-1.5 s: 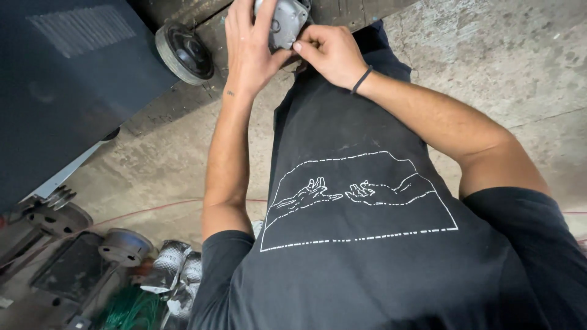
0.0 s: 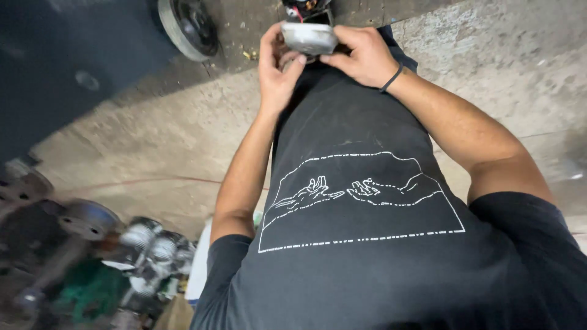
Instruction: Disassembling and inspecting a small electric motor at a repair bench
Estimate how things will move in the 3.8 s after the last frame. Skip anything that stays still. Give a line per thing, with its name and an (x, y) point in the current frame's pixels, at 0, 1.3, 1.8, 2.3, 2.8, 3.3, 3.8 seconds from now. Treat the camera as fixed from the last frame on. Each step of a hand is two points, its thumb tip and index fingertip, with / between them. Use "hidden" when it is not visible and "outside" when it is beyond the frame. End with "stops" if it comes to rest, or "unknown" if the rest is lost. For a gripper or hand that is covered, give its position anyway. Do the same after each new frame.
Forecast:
small gray metal motor with red wires: (309, 36) (308, 19) (307, 22) (304, 26) (322, 21) (312, 27) (298, 39)
left hand: (303, 57)/(282, 27) (308, 29)/(288, 7) (307, 33)/(299, 12) (295, 34)/(285, 22) (300, 27)/(295, 21) (295, 24)/(294, 19) (295, 34)/(294, 33)

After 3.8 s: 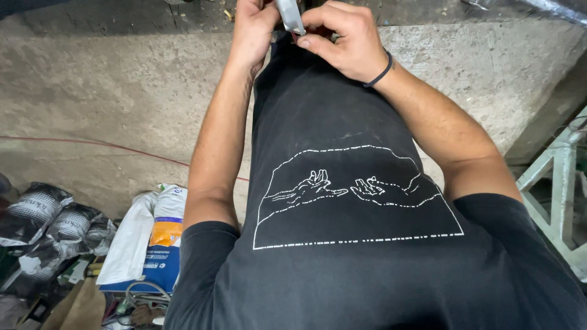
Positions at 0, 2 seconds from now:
small gray metal motor with red wires: (290, 14) (327, 9)
left hand: (284, 7)/(285, 6) (316, 28)/(302, 6)
right hand: (296, 37)/(299, 28) (344, 5)/outside

